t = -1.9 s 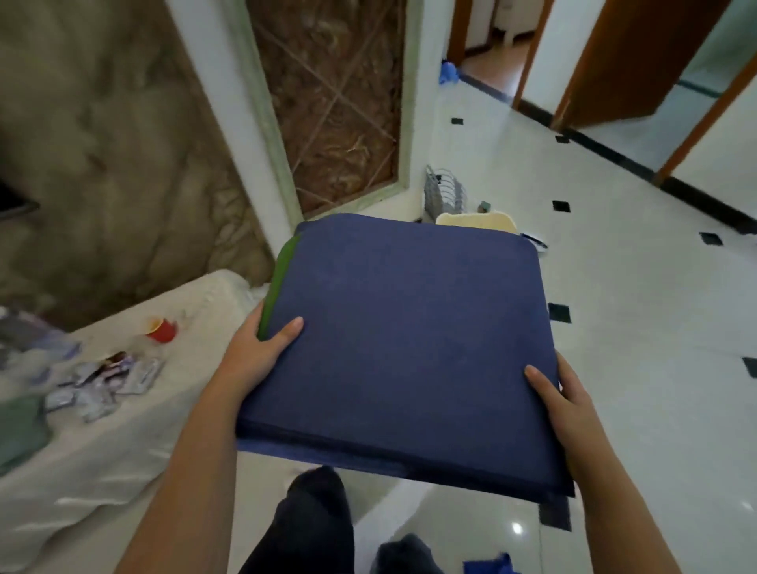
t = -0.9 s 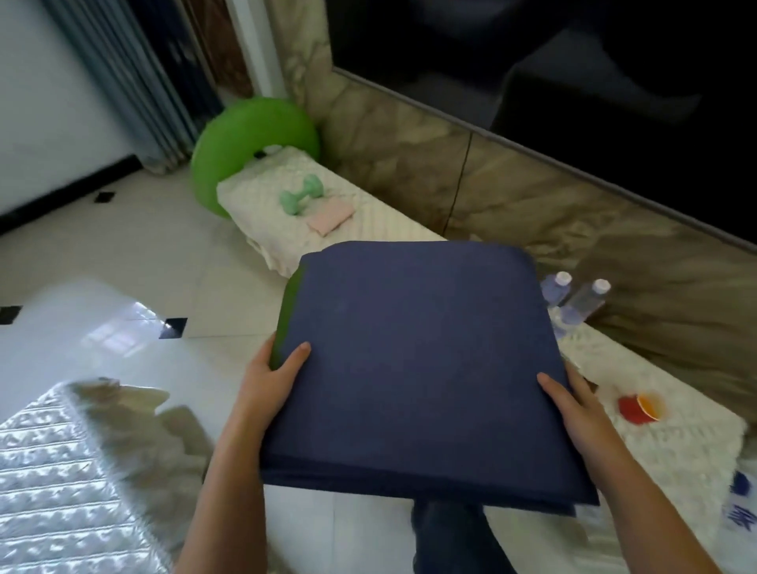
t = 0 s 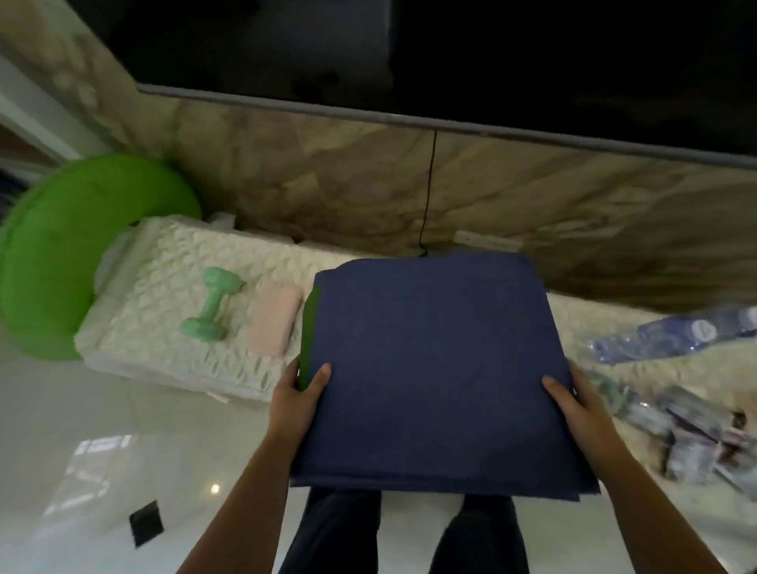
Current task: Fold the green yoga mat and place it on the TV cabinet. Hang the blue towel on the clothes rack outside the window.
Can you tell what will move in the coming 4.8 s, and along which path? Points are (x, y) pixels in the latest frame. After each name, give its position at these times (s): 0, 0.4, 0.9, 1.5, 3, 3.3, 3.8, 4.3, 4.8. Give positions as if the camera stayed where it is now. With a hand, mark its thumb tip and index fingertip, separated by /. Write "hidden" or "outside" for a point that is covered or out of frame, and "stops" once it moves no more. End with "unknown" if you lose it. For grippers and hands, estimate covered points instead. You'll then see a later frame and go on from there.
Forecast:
folded navy and green yoga mat: (433, 374) (399, 343) (390, 348) (393, 349) hidden hidden hidden hidden hidden
left hand: (329, 364)/(314, 351) (326, 330)/(319, 315) (329, 339)/(312, 323) (381, 349)/(368, 325) outside outside outside outside outside
right hand: (545, 372)/(550, 350) (472, 361)/(496, 342) (455, 360)/(489, 342) (425, 357)/(447, 344) outside outside outside outside outside

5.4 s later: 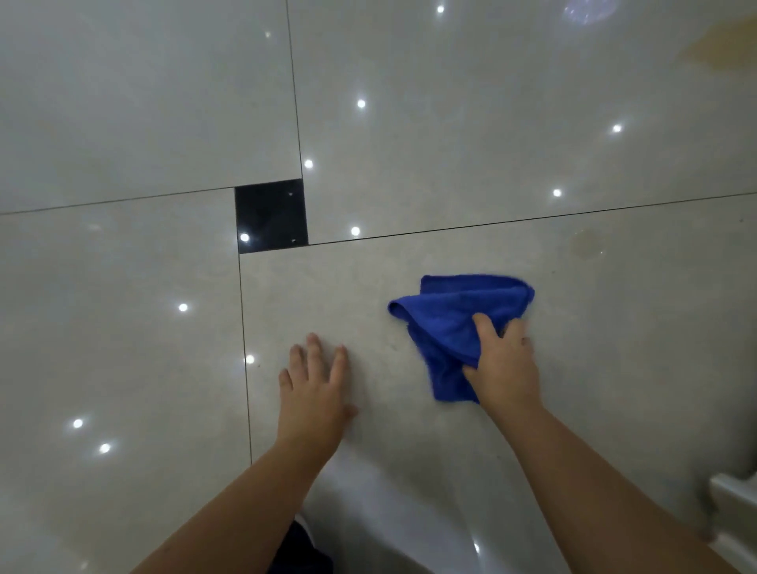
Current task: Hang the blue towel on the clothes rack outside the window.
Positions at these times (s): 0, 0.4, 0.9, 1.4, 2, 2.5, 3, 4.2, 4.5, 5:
small blue towel: (459, 328) (517, 428) hidden hidden hidden hidden hidden hidden hidden hidden
left hand: (354, 398)/(338, 337) (312, 447)/(313, 411) unknown
right hand: (469, 358)/(480, 310) (568, 471)/(557, 434) unknown

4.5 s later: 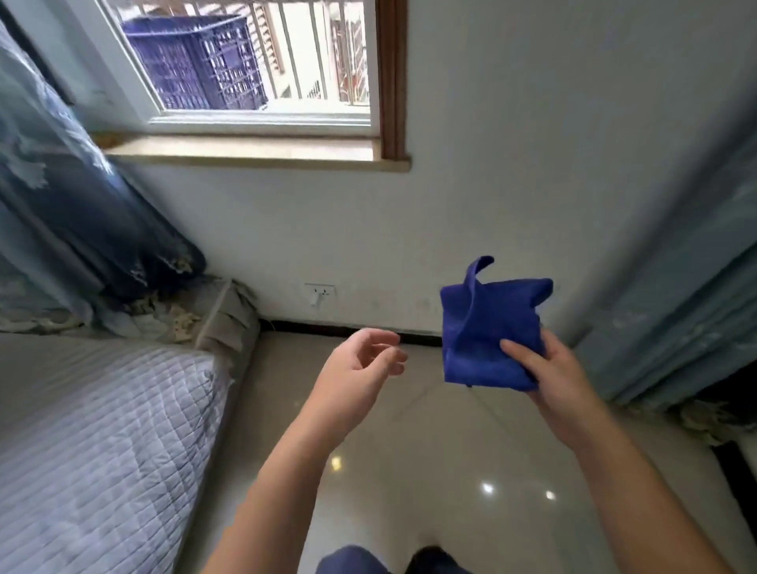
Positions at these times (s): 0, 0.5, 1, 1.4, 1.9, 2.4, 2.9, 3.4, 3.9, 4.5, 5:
small blue towel: (491, 329) (354, 115) (289, 65) (275, 36) (272, 23) (273, 25) (323, 11) outside (358, 8) (349, 13) (355, 1)
left hand: (395, 348)/(405, 339) (314, 92)/(313, 87) (261, 48)/(267, 42) outside outside outside outside outside outside outside outside
right hand: (498, 337)/(498, 311) (351, 112)/(347, 89) (276, 53)/(279, 42) (293, 29)/(295, 31) outside outside outside outside outside outside outside

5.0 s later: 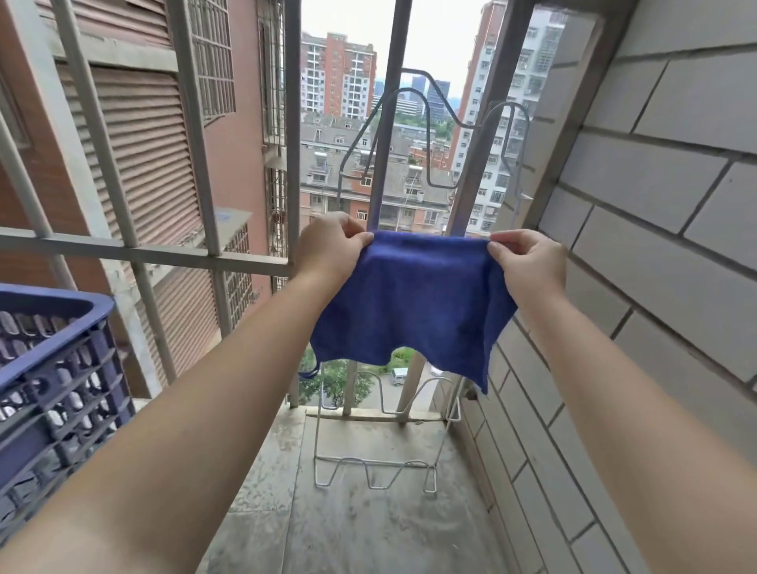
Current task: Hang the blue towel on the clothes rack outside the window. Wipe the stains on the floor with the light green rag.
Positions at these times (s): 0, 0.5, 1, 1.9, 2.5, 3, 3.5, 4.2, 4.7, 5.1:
small blue towel: (414, 304) (421, 319) (410, 324) (410, 324) hidden hidden hidden hidden hidden hidden
left hand: (369, 229)/(364, 231) (370, 260)/(373, 255) (337, 367)/(330, 350) unknown
right hand: (491, 240)/(486, 234) (475, 274)/(472, 270) (510, 348)/(511, 333) unknown

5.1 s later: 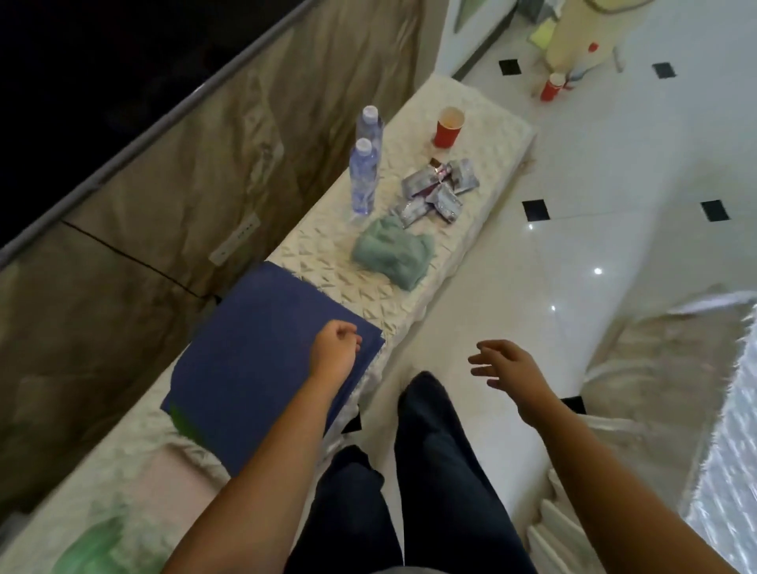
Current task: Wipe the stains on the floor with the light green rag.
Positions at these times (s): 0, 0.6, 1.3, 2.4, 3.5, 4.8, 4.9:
light green rag: (393, 251) (393, 251) (392, 267) outside outside (551, 129) (545, 131)
left hand: (346, 329)/(356, 328) (374, 276)/(356, 264) (367, 292)/(359, 285) (700, 171)/(700, 166) outside/(685, 3) (527, 148)/(513, 135) (526, 154)/(511, 138)
right hand: (484, 348)/(474, 345) (395, 254)/(396, 235) (391, 273)/(394, 246) outside outside (550, 132)/(553, 125) (546, 133)/(547, 130)

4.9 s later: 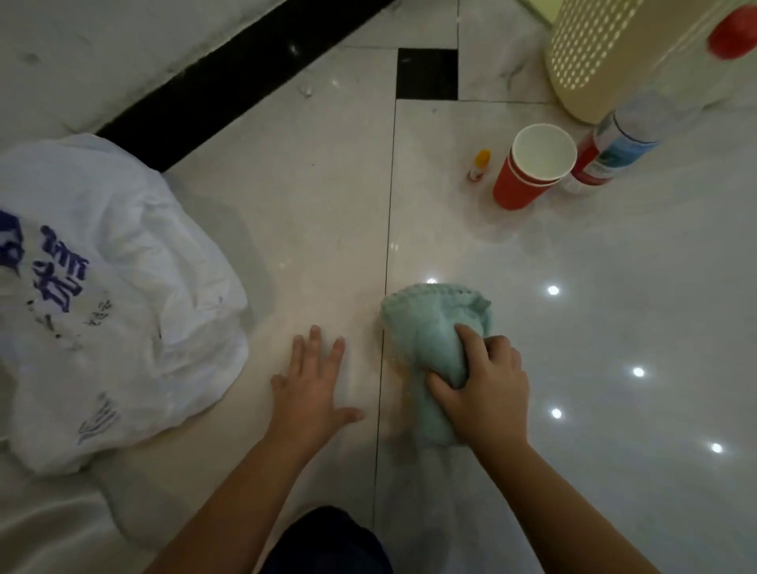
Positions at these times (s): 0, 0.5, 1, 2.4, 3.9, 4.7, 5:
light green rag: (438, 355) (432, 369) (484, 380) (429, 321) (464, 449) (454, 357) (377, 398)
left hand: (365, 405)/(338, 330) (361, 413)/(336, 332) (360, 411)/(336, 330) (361, 411)/(335, 329) (311, 468)/(298, 386) (326, 481)/(301, 390) (326, 478)/(299, 389)
right hand: (430, 374)/(456, 338) (392, 393)/(394, 333) (432, 381)/(450, 344) (403, 332)/(403, 291) (417, 467)/(449, 411) (401, 377)/(419, 307) (356, 459)/(340, 375)

